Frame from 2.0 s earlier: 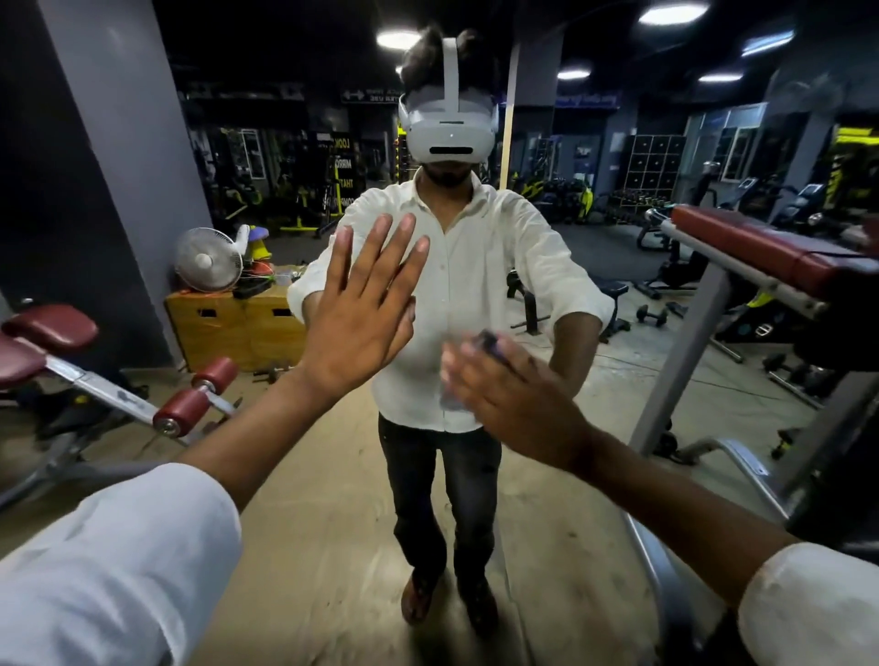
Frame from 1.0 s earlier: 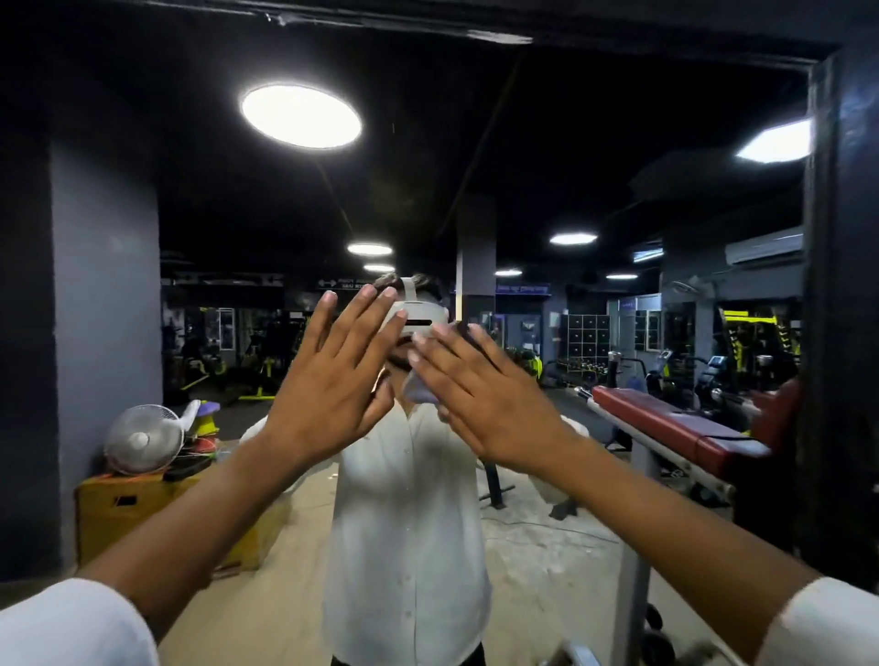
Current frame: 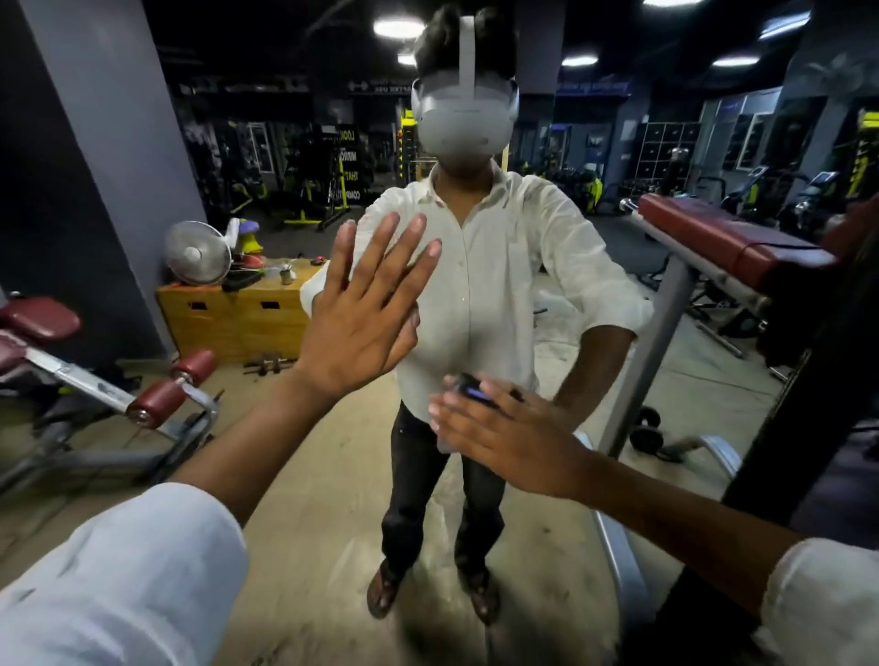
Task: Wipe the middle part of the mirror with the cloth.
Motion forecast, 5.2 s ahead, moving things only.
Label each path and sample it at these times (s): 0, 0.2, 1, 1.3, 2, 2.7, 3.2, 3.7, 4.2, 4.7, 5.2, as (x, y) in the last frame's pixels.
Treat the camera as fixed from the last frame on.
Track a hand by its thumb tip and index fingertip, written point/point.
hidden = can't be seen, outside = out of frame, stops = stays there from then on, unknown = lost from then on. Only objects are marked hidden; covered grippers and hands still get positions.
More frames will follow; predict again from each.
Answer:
small grey-blue cloth: (463, 409) (488, 395) (580, 105) (599, 58) (606, 327) (665, 298) (871, 69) (746, 345) (681, 330) (747, 326) (715, 406)
left hand: (408, 299)/(420, 236) (413, 296)/(419, 230) (476, 141)/(488, 29) (526, 86)/outside (579, 273)/(616, 198) (597, 262)/(618, 195) (722, 122)/(780, 0) (638, 291)/(684, 215) (611, 343)/(649, 281) (598, 397)/(632, 346) (591, 452)/(618, 406)
right hand: (474, 431)/(439, 409) (503, 412)/(464, 392) (589, 150)/(576, 51) (611, 90)/outside (612, 356)/(583, 324) (674, 329)/(658, 285) (858, 112)/outside (750, 364)/(764, 320) (672, 359)/(701, 307) (748, 351)/(783, 302) (718, 431)/(729, 387)

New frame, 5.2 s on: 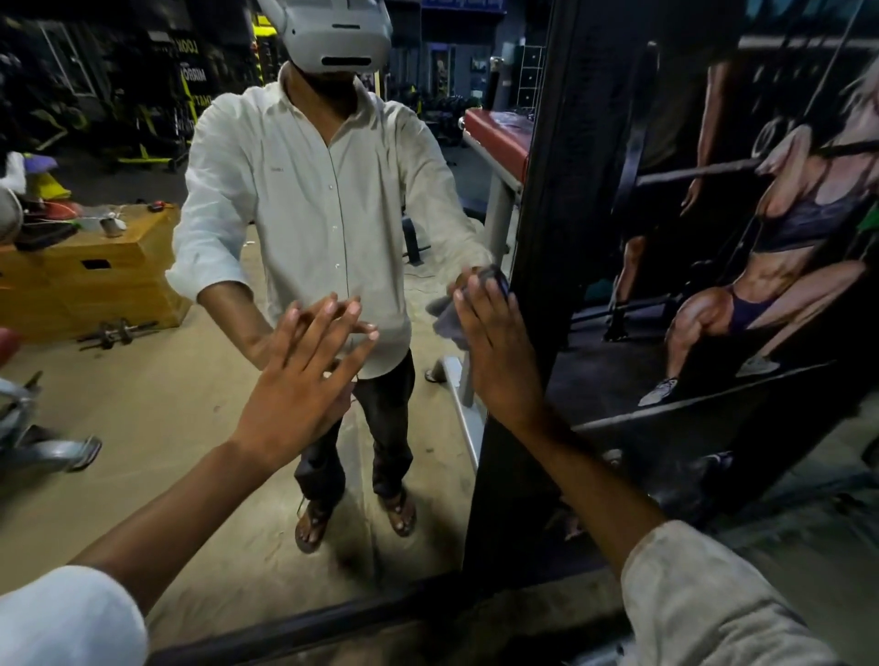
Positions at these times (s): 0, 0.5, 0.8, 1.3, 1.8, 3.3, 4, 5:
small grey-blue cloth: (459, 310) (431, 355) (460, 288) (448, 256) (395, 366) (140, 308) (66, 345) outside
left hand: (347, 372)/(364, 321) (341, 386)/(362, 334) (350, 379)/(363, 333) (358, 383)/(352, 327) (302, 389)/(287, 324) (90, 421)/(63, 342) outside outside
right hand: (468, 334)/(463, 289) (451, 376)/(411, 356) (474, 314)/(450, 276) (455, 284)/(430, 242) (399, 386)/(364, 374) (148, 338)/(80, 301) (83, 370)/(26, 335) outside

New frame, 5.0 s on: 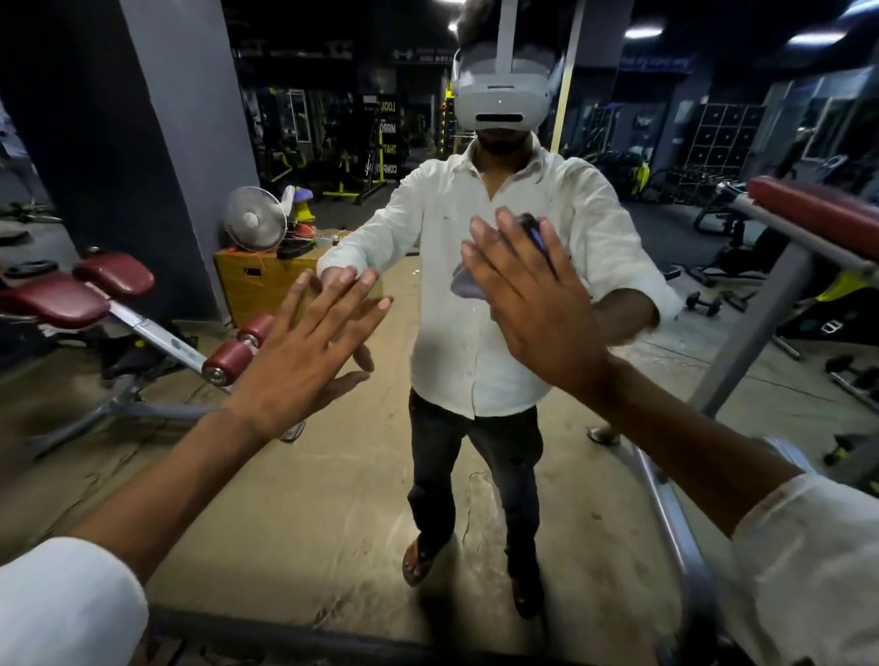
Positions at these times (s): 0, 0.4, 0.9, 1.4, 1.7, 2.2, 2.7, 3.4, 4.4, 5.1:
small grey-blue cloth: (494, 261) (482, 242) (474, 218) (476, 300) (483, 432) (442, 326) (403, 300) (419, 351) (310, 387) (214, 310)
left hand: (371, 358)/(375, 288) (376, 301)/(380, 225) (378, 295)/(378, 228) (385, 305)/(373, 241) (391, 313)/(373, 246) (386, 325)/(372, 256) (358, 333)/(342, 254) (335, 382)/(338, 313) (208, 378)/(219, 315) (160, 391)/(154, 322)
right hand: (503, 284)/(477, 237) (494, 271)/(464, 219) (479, 248)/(469, 181) (485, 318)/(462, 281) (485, 452)/(454, 431) (448, 356)/(417, 327) (420, 323)/(379, 287) (425, 368)/(398, 339) (308, 444)/(277, 411) (226, 335)/(196, 304)

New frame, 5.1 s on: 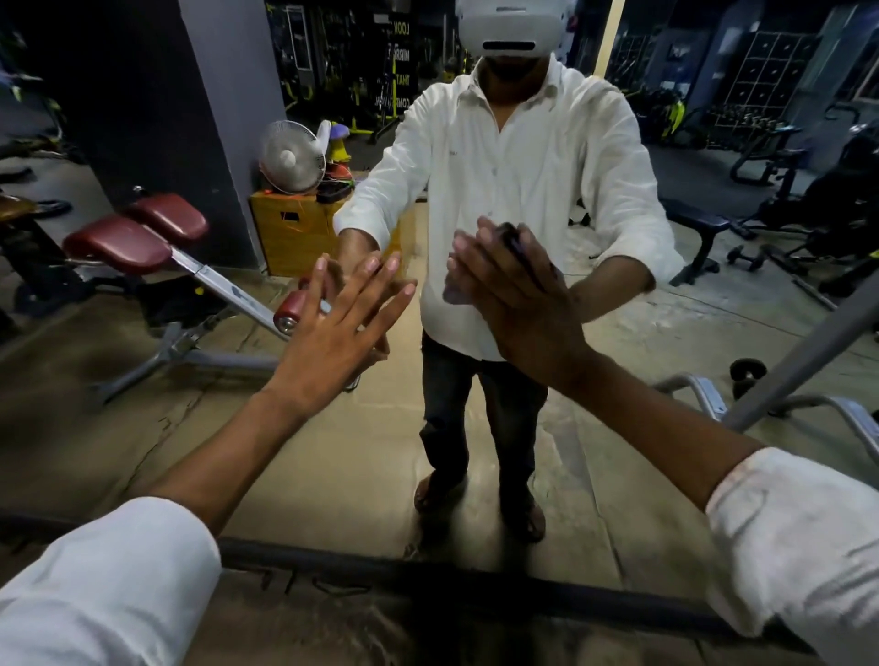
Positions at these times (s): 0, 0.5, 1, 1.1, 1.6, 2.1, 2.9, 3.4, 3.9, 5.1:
small grey-blue cloth: (485, 262) (442, 366) (434, 269) (433, 242) (371, 338) (351, 388) (276, 280) (287, 389) (223, 281) (130, 261)
left hand: (378, 347)/(399, 274) (375, 344)/(396, 281) (359, 328)/(353, 252) (356, 329)/(349, 255) (284, 337)/(292, 277) (248, 340)/(248, 286) (222, 353)/(233, 301) (153, 338)/(145, 271) (148, 341)/(143, 271) (54, 306)/(73, 273)
right hand: (496, 291)/(465, 256) (451, 394)/(423, 377) (443, 302)/(416, 277) (434, 265)/(409, 231) (376, 362)/(340, 345) (353, 408)/(321, 390) (273, 302)/(244, 277) (293, 402)/(259, 387) (230, 309)/(188, 286) (132, 292)/(87, 258)

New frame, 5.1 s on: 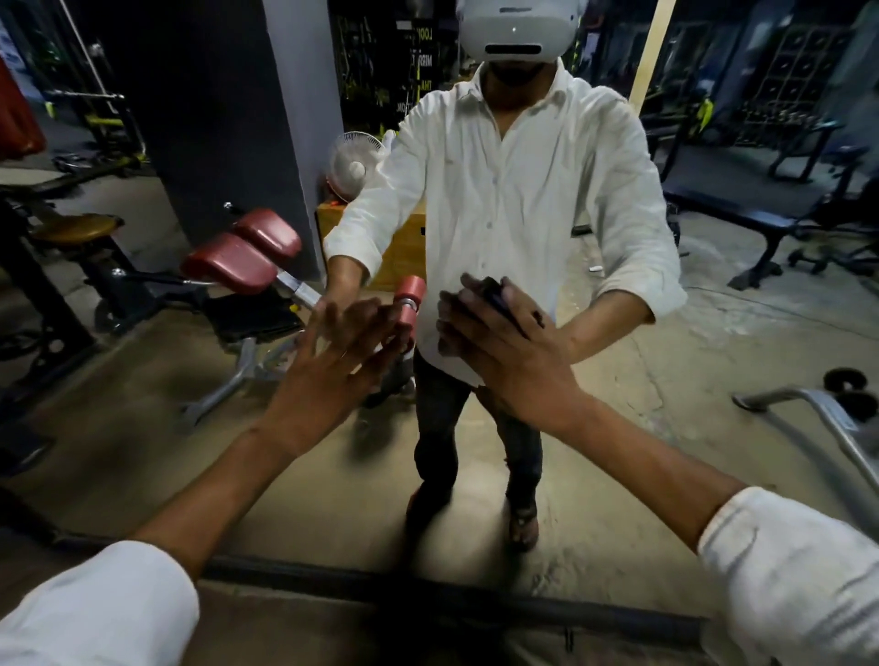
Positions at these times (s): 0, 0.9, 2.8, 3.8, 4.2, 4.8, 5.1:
small grey-blue cloth: (481, 309) (406, 434) (315, 314) (196, 291) (174, 302) (270, 403) (267, 386)
left hand: (367, 355)/(398, 320) (315, 369)/(355, 332) (222, 342)/(215, 284) (90, 315)/(105, 276) (118, 336)/(100, 279) (157, 373)/(135, 307) (157, 385)/(131, 312)
right hand: (468, 341)/(444, 307) (422, 442)/(387, 417) (325, 362)/(293, 328) (201, 323)/(166, 296) (175, 336)/(161, 313) (283, 423)/(249, 396) (280, 391)/(256, 341)

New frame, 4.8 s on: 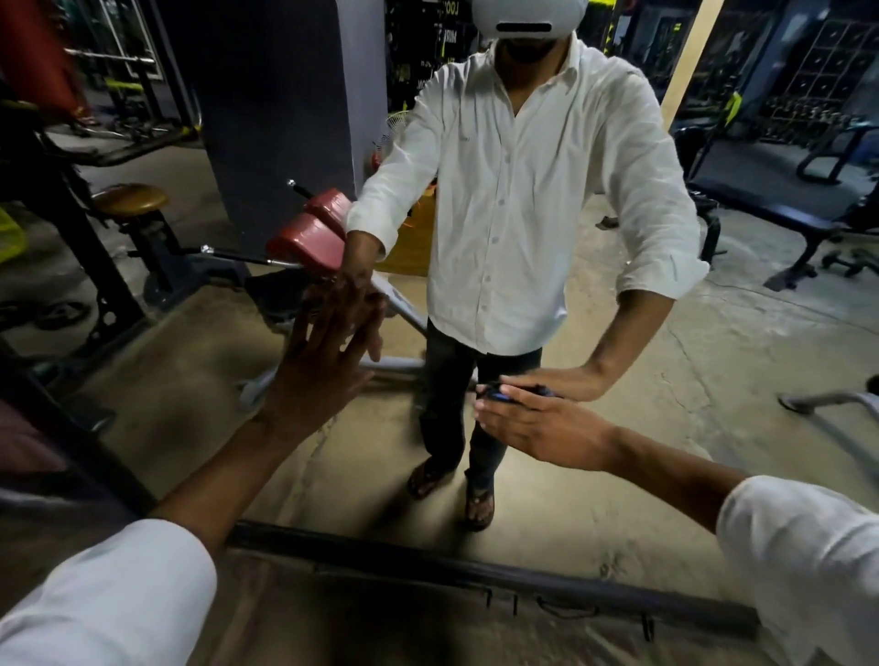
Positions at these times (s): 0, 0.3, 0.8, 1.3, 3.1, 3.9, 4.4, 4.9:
small grey-blue cloth: (497, 400) (497, 382) (456, 202) (358, 293) (272, 219) (162, 234) (126, 202) (132, 228)
left hand: (369, 363)/(369, 297) (366, 375)/(366, 302) (292, 327)/(312, 250) (242, 298)/(260, 237) (196, 317)/(181, 251) (75, 301)/(85, 241) (92, 324)/(89, 257) (42, 319)/(61, 261)
right hand: (510, 420)/(476, 392) (508, 388)/(485, 337) (440, 251)/(420, 216) (363, 332)/(333, 299) (265, 280)/(232, 242) (161, 281)/(110, 235) (129, 236)/(93, 192) (143, 272)/(89, 228)

